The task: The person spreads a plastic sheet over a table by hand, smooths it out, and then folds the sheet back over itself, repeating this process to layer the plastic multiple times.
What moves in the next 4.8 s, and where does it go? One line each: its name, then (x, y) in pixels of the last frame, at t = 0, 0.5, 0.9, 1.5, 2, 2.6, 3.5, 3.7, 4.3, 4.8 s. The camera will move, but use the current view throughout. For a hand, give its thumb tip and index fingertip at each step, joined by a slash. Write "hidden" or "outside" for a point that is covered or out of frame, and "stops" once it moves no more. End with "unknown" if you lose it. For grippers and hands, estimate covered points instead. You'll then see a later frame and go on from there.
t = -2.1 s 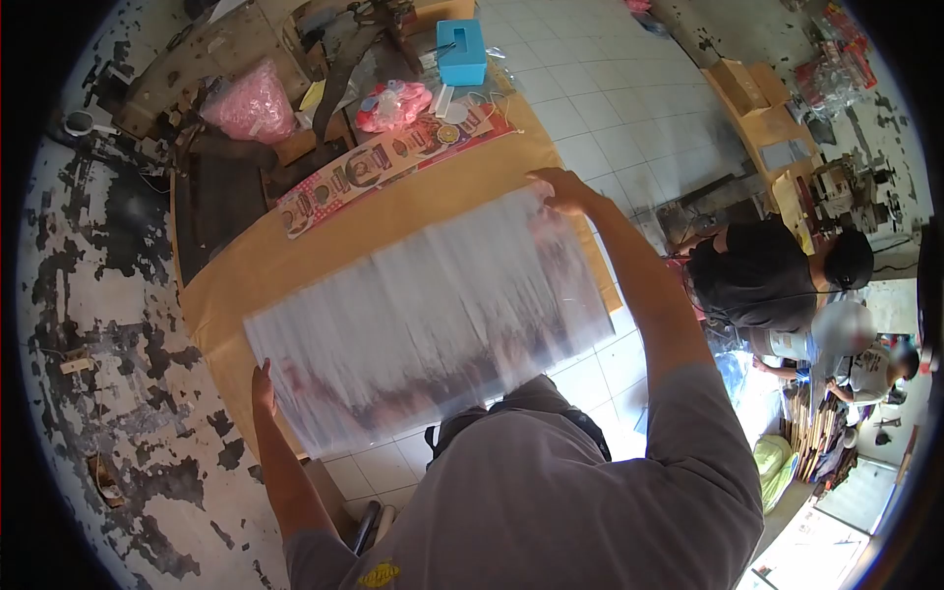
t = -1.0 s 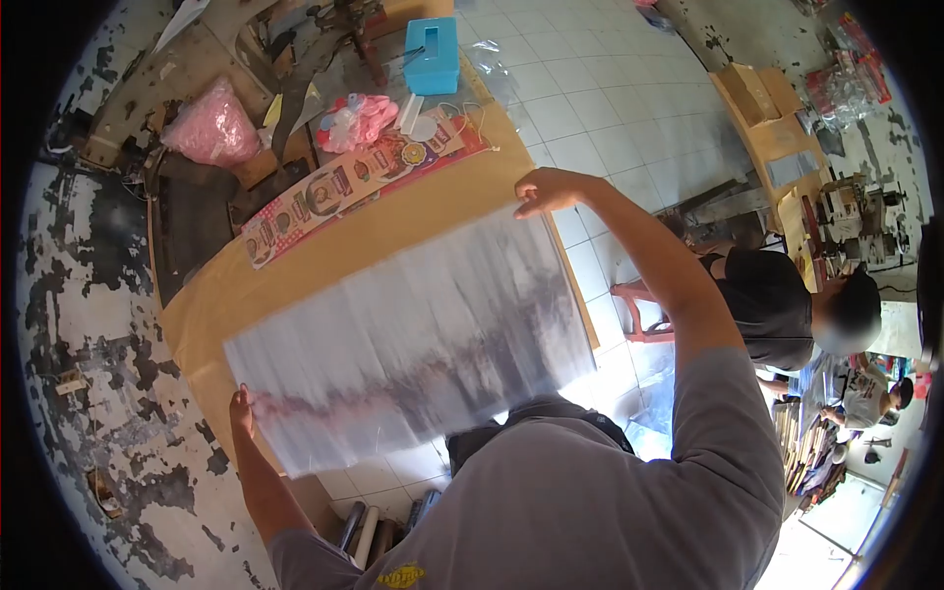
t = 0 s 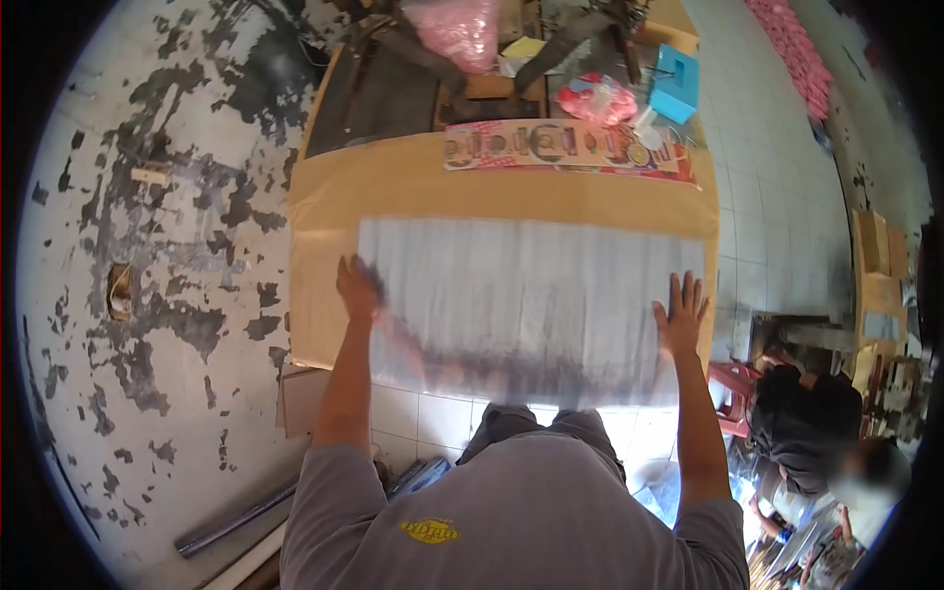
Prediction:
stack of translucent plastic sheets: (528, 310) (512, 310) (508, 309) (506, 308) (469, 312) (412, 332) (396, 322) (425, 315) (500, 315) (548, 314)
left hand: (367, 269)/(353, 252) (407, 267)/(382, 243) (349, 303)/(333, 280) (343, 310)/(323, 288) (358, 307)/(340, 285) (337, 293)/(321, 270) (339, 294)/(320, 269) (339, 293)/(320, 268) (412, 296)/(386, 269) (421, 295)/(391, 267)

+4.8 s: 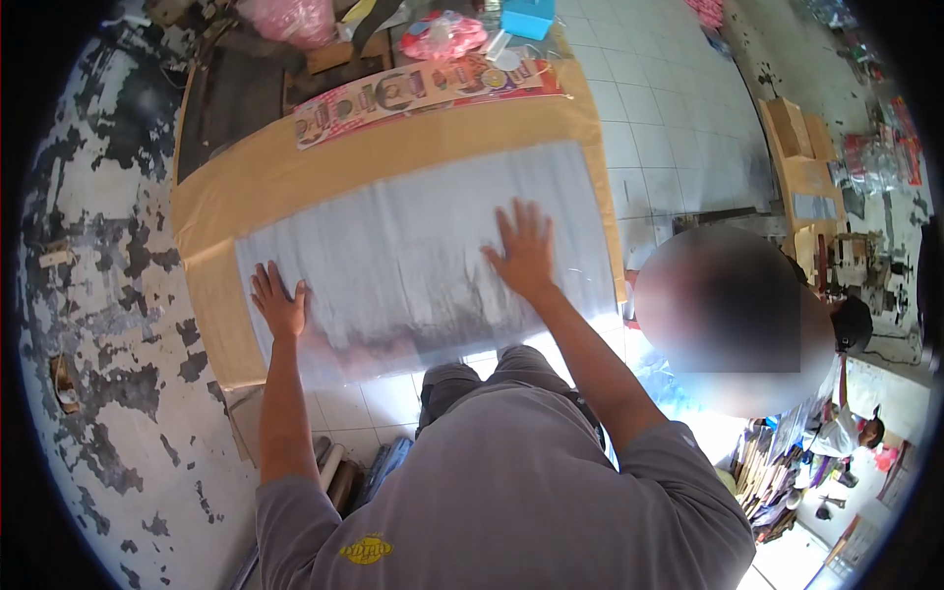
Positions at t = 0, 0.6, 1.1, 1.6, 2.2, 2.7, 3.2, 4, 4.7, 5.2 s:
stack of translucent plastic sheets: (428, 263) (458, 256) (426, 276) (439, 276) (678, 275) (211, 292) (268, 335) (299, 299) (355, 295) (439, 273)
left hand: (303, 281)/(269, 263) (352, 270)/(323, 250) (327, 339)/(294, 329) (373, 391)/(314, 357) (476, 351)/(451, 324) (480, 333)/(469, 317) (443, 328)/(458, 320) (461, 329)/(459, 318) (512, 333)/(524, 336) (287, 348)/(268, 348)
right hand: (486, 247)/(504, 208) (567, 250)/(583, 219) (586, 213)/(595, 215) (644, 205)/(640, 197) unknown

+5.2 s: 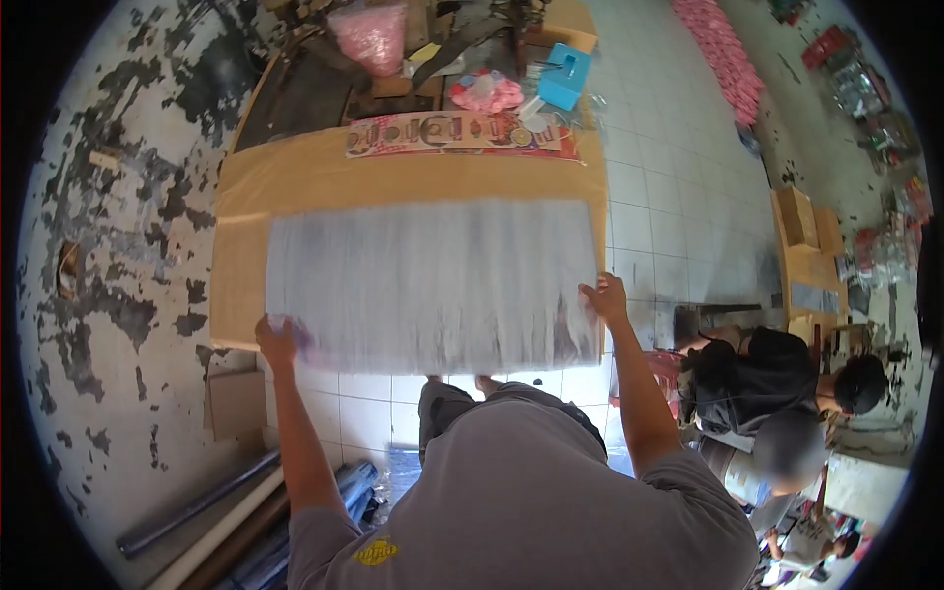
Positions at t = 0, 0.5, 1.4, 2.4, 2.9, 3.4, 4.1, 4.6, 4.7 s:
stack of translucent plastic sheets: (435, 288) (444, 289) (458, 289) (442, 291) (439, 284) (441, 283) (445, 281) (444, 279) (439, 285)
left hand: (285, 318)/(268, 314) (273, 282)/(267, 279) (274, 278)/(273, 272) (271, 271)/(267, 271) (266, 279)/(267, 275) (265, 282)/(268, 277) (267, 269)/(273, 272) (265, 264)/(260, 266) (269, 267)/(266, 263)
right hand: (586, 284)/(599, 275) (591, 371)/(608, 347) (610, 364)/(617, 344) (606, 256)/(613, 228) (578, 216)/(572, 198) (582, 206)/(583, 202) (585, 209)/(591, 201) (586, 197)/(595, 197) (588, 206)/(592, 201)

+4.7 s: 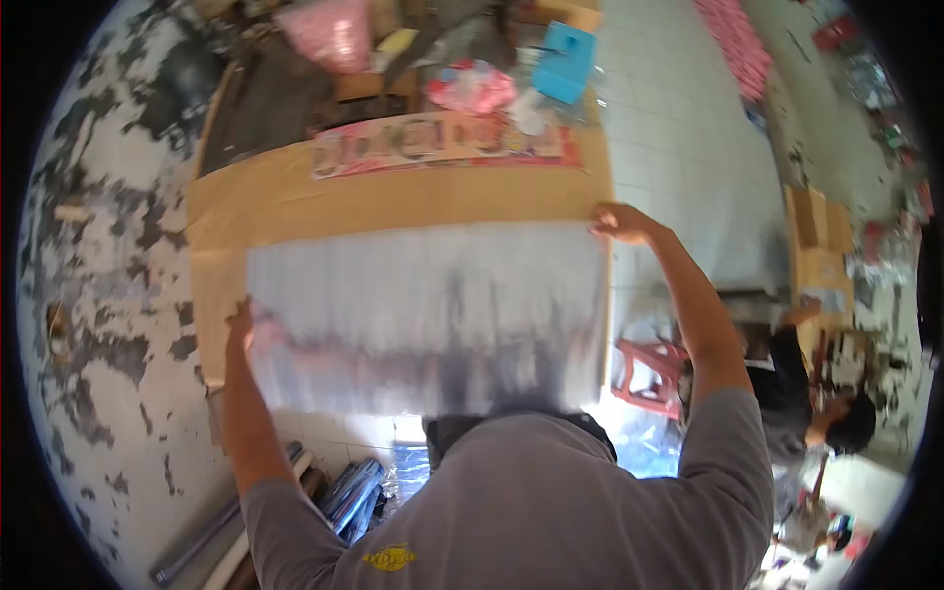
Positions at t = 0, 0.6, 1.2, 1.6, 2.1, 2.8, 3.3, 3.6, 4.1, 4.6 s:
stack of translucent plastic sheets: (428, 322) (422, 314) (415, 317) (366, 313) (386, 330) (409, 320) (415, 322) (420, 323) (428, 326) (435, 323)
left hand: (249, 301)/(247, 294) (252, 303)/(235, 303) (280, 298)/(271, 301) (217, 313)/(225, 316) (233, 304)/(236, 302) (248, 302)/(249, 298) (250, 299)/(246, 287) (251, 298)/(248, 292) stops
right hand: (594, 230)/(598, 222) (612, 231)/(614, 229) (596, 228)/(598, 226) (589, 222)/(591, 224) (553, 332)/(570, 327) (584, 312)/(610, 298) (603, 333)/(609, 322) (599, 396)/(615, 379) (591, 396)/(612, 385) (605, 396)/(615, 381)

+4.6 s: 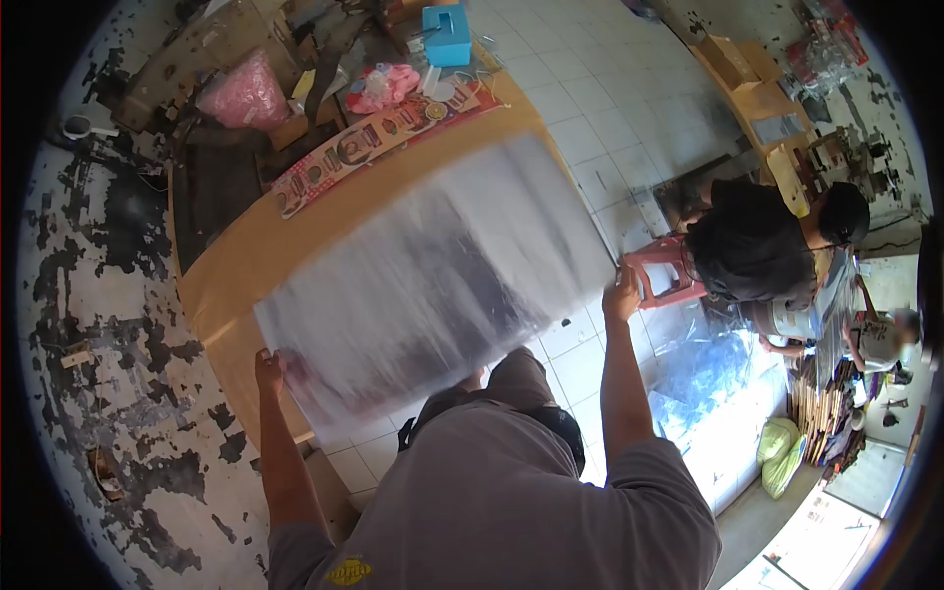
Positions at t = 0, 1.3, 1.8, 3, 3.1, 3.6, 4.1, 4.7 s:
stack of translucent plastic sheets: (440, 283) (443, 269) (445, 269) (395, 297) (395, 299) (377, 308) (376, 317) (395, 320)
left hand: (275, 350)/(269, 350) (274, 352)/(271, 356) (274, 354)/(269, 358) (289, 321)/(260, 320) (287, 322)/(260, 323) (317, 307)/(283, 297) (306, 364)/(283, 349) (333, 398)/(305, 395)
right hand: (621, 278)/(622, 260) (534, 131)/(520, 125) (530, 138)/(526, 132) (512, 196)/(516, 156) (515, 195)/(516, 157) (504, 214)/(512, 182) unknown

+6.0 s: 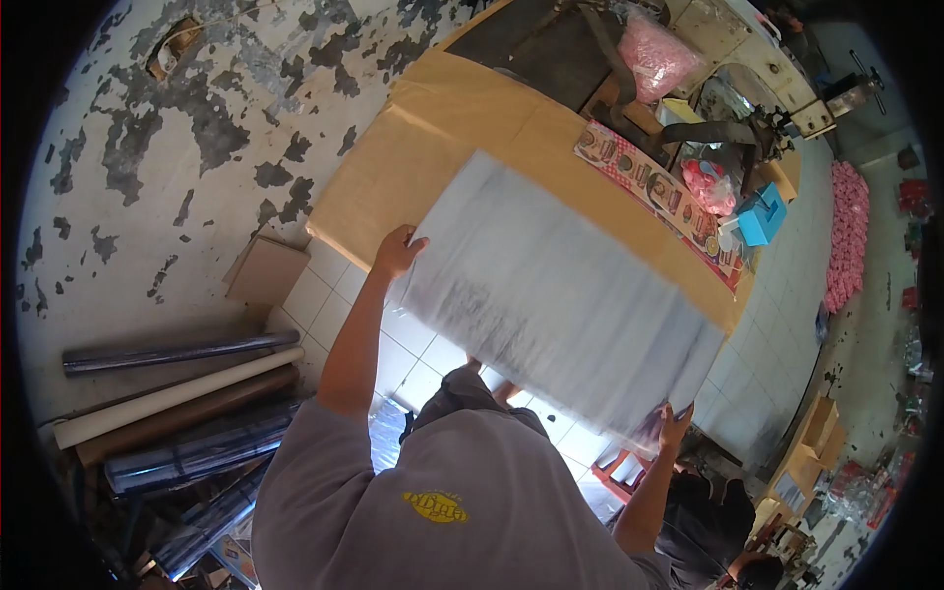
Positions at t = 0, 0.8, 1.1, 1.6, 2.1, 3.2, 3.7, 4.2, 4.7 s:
stack of translucent plastic sheets: (558, 298) (565, 312) (580, 320) (728, 414) (755, 423) (448, 251) (451, 263) (484, 261) (532, 291)
left hand: (427, 240)/(417, 237) (432, 245)/(417, 224) (453, 265)/(444, 238) (563, 364)/(558, 320) (570, 411)/(577, 385) (579, 386)/(573, 377) (571, 394)/(568, 382) (580, 396)/(566, 394) (557, 408)/(563, 420)
right hand: (667, 404)/(693, 398) (694, 392)/(690, 401) (699, 390)/(698, 389) (812, 451)/(810, 439) (866, 427)/(869, 407) (335, 98)/(336, 95) (358, 203)/(366, 181) (624, 340)/(622, 337) (634, 357)/(637, 352)

